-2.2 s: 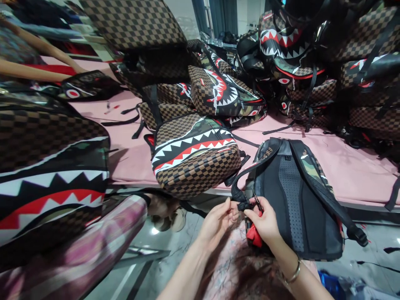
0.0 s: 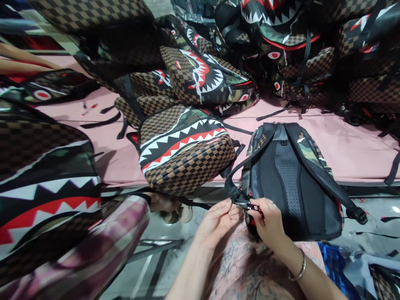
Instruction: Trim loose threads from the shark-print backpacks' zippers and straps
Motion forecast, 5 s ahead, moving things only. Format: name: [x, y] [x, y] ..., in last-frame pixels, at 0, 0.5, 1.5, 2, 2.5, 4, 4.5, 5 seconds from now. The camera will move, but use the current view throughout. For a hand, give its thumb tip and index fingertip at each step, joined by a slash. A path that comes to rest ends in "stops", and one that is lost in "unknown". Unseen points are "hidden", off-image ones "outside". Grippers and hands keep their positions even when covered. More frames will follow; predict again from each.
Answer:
black thread snips with red cloth: [250, 207] [252, 202] [252, 191] [249, 205] [248, 203] [240, 196] [248, 206] [250, 214]
left hand: [235, 205]/[228, 210] [235, 202]/[231, 206] [236, 198]/[228, 210] [234, 200]/[229, 207] [235, 201]/[230, 206] [225, 210]/[215, 201] [214, 237]/[219, 220] unknown
right hand: [252, 208]/[249, 206] [254, 204]/[251, 202] [251, 194]/[249, 191] [254, 209]/[251, 201] [253, 206]/[250, 201] [224, 202]/[229, 195] [238, 203]/[242, 212] [248, 214]/[251, 215]

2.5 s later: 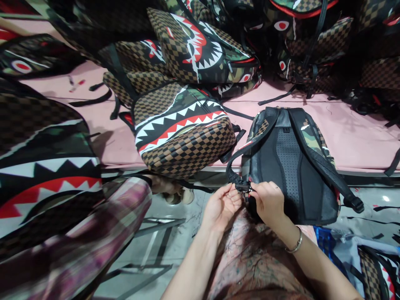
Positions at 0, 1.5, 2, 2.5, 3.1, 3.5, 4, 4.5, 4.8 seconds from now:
shark-print backpack with black padded back: [291, 165] [290, 168] [289, 172] [289, 174] [286, 170] stops
black thread snips with red cloth: [248, 188] [239, 181] [247, 191] [249, 198] [236, 204] [238, 202] [253, 198] [236, 194] [238, 196]
left hand: [234, 186]/[229, 191] [224, 194]/[213, 185] [213, 219]/[217, 203] unknown
right hand: [252, 191]/[249, 186] [223, 186]/[228, 180] [238, 188]/[241, 196] [247, 199]/[250, 199] [244, 207]/[238, 202] [246, 205]/[242, 201] [254, 203]/[252, 194] [249, 198]/[242, 193] [247, 198]/[241, 195]

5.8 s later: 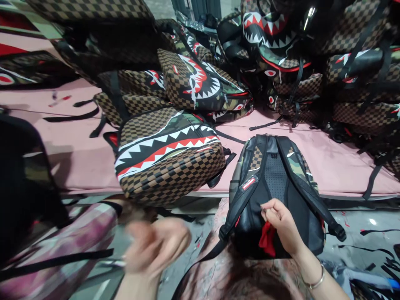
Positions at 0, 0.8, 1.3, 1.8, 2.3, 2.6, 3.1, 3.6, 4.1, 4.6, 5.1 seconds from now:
shark-print backpack with black padded back: [276, 196] [273, 199] [273, 200] [271, 200] [267, 197] [266, 197] [263, 196] [261, 196] [260, 197] [255, 192] [256, 192]
black thread snips with red cloth: [265, 217] [263, 201] [265, 200] [265, 195] [268, 191] [263, 182] [261, 176] [259, 172] [251, 178] [258, 163] [256, 171]
right hand: [265, 212]/[262, 212] [265, 201]/[265, 206] [261, 200]/[263, 201] [262, 195]/[263, 197] [262, 192]/[264, 192] [262, 184]/[265, 184] [259, 180]/[260, 179] [258, 178]/[258, 176] [248, 187]/[249, 184] [256, 169]/[255, 164] [253, 176]/[251, 172]

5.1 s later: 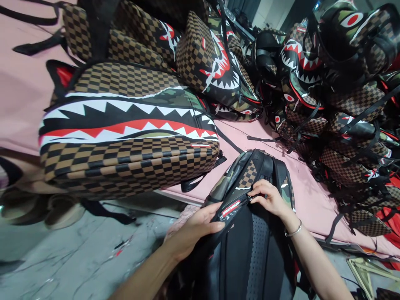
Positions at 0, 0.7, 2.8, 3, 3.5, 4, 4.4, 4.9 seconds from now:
shark-print backpack with black padded back: [252, 225] [252, 228] [257, 227] [246, 229] [254, 234] [256, 235] [256, 234] [254, 230]
black thread snips with red cloth: [255, 197] [243, 209] [281, 286] [263, 283] [261, 283] [268, 285] [272, 284] [279, 269]
left hand: [227, 224]/[237, 204] [235, 228]/[244, 206] [209, 239]/[212, 207] [228, 268]/[241, 241] [252, 268]/[254, 266] [246, 258]/[247, 265] [252, 270]/[258, 258] [247, 259]/[247, 270]
right hand: [251, 202]/[249, 196] [245, 212]/[242, 206] [262, 288]/[258, 266] [238, 287]/[238, 267] [240, 294]/[241, 279] [256, 291]/[255, 273] [258, 287]/[256, 277] [286, 278]/[279, 267]

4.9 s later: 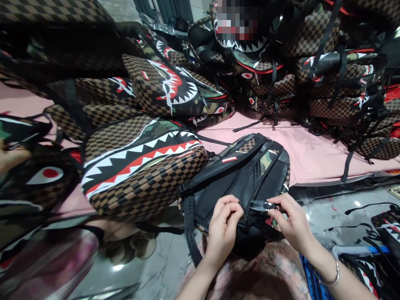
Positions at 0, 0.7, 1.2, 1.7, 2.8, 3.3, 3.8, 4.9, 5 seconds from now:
black thread snips with red cloth: [265, 206] [260, 210] [268, 234] [256, 236] [255, 203] [259, 204] [273, 207] [251, 222] [249, 230]
left hand: [238, 209]/[242, 215] [240, 207]/[242, 214] [235, 193]/[243, 203] [252, 193]/[245, 204] [248, 193]/[244, 200] [248, 194]/[244, 200] [247, 191]/[245, 197] [181, 262]/[195, 252] [89, 272]/[105, 266]
right hand: [271, 209]/[266, 205] [261, 212]/[263, 210] [260, 239]/[261, 221] [259, 233]/[254, 228] [264, 204]/[259, 202] [267, 205]/[262, 202] [271, 214]/[270, 205] [233, 224]/[245, 236] [231, 233]/[244, 245]

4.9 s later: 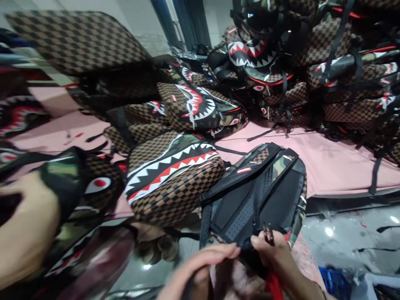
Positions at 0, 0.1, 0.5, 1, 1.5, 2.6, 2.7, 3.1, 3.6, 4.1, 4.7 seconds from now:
shark-print backpack with black padded back: [258, 200] [257, 201] [256, 203] [257, 198] [257, 199] [259, 196] [259, 196] [261, 198] [264, 196] stops
black thread snips with red cloth: [268, 235] [267, 243] [256, 262] [234, 238] [252, 227] [244, 235] [244, 236] [309, 216] [293, 226] [289, 213] [285, 220]
left hand: [205, 272]/[217, 263] [134, 274]/[146, 269] [183, 246]/[191, 243] [221, 252]/[221, 236] [221, 249]/[225, 261] [234, 251]/[232, 239] [233, 252]/[231, 240] [230, 238]/[235, 255] [264, 211]/[261, 223] [267, 206]/[260, 203] [270, 218]/[270, 221]
right hand: [251, 236]/[262, 249] [249, 246]/[262, 259] [255, 283]/[250, 262] [242, 241]/[238, 234] [251, 232]/[247, 226] [248, 238]/[246, 232] [248, 239]/[246, 235] [311, 215]/[308, 222] [285, 224]/[276, 223] [279, 222]/[277, 215] [277, 226]/[275, 220]

